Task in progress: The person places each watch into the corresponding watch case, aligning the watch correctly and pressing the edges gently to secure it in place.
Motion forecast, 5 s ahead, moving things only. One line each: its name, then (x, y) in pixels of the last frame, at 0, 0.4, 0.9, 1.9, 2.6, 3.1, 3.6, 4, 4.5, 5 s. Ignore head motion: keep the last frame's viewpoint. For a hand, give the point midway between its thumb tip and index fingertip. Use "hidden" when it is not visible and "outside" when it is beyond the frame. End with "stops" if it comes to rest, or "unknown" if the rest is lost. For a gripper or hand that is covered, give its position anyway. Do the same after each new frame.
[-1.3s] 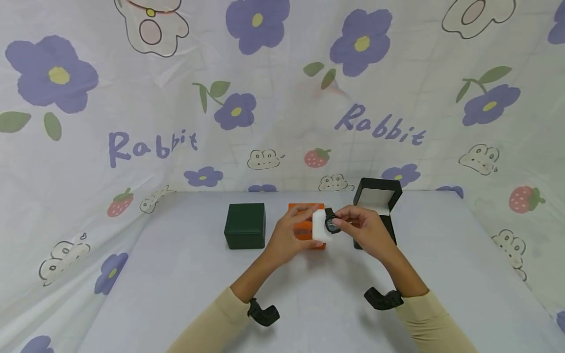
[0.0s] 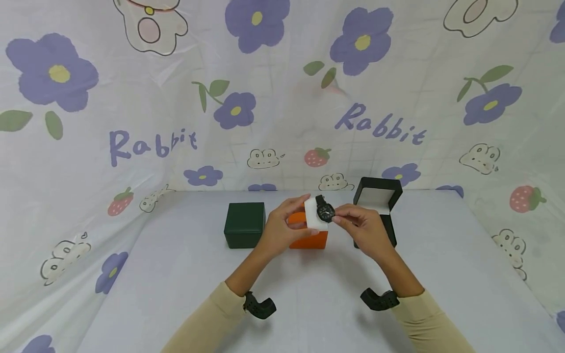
right hand: (332, 214) (332, 212) (331, 211) (331, 209) (325, 215) (325, 212) (322, 216) stops

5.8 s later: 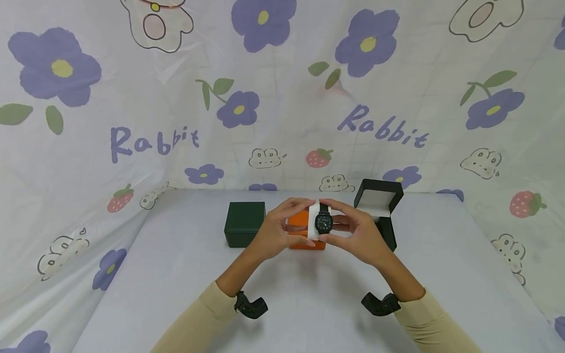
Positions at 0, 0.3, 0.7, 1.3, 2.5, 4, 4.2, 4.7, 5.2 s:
black wristwatch: (324, 223) (323, 222) (322, 219) (320, 220) (336, 216) (380, 216) (383, 216) (382, 216) (379, 218)
white watch cushion: (315, 222) (315, 222) (315, 222) (315, 222) (332, 221) (373, 222) stops
left hand: (316, 217) (316, 218) (314, 216) (315, 216) (330, 216) (364, 216) stops
right hand: (322, 215) (320, 214) (319, 215) (318, 217) (339, 218) (377, 219) stops

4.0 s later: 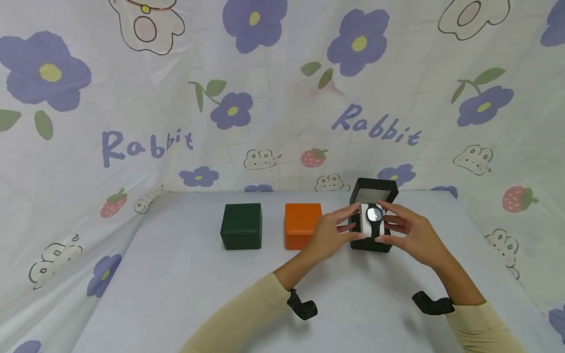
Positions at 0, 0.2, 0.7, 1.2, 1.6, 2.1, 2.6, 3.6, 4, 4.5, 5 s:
black wristwatch: (375, 215) (378, 214) (378, 214) (375, 217) (373, 219) (373, 221) (373, 224) stops
right hand: (373, 217) (375, 215) (376, 215) (373, 216) (374, 219) (372, 221) (373, 221) (382, 174) (375, 177) (375, 182) (374, 196)

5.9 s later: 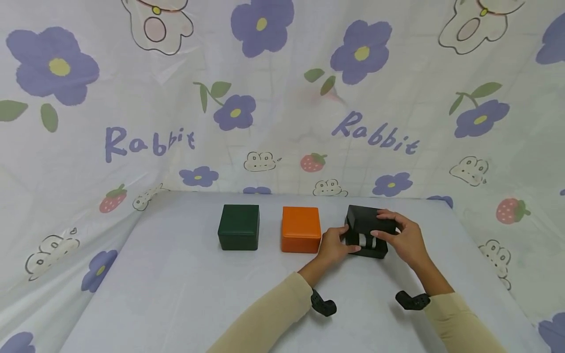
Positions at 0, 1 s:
right hand: (370, 220) (371, 233)

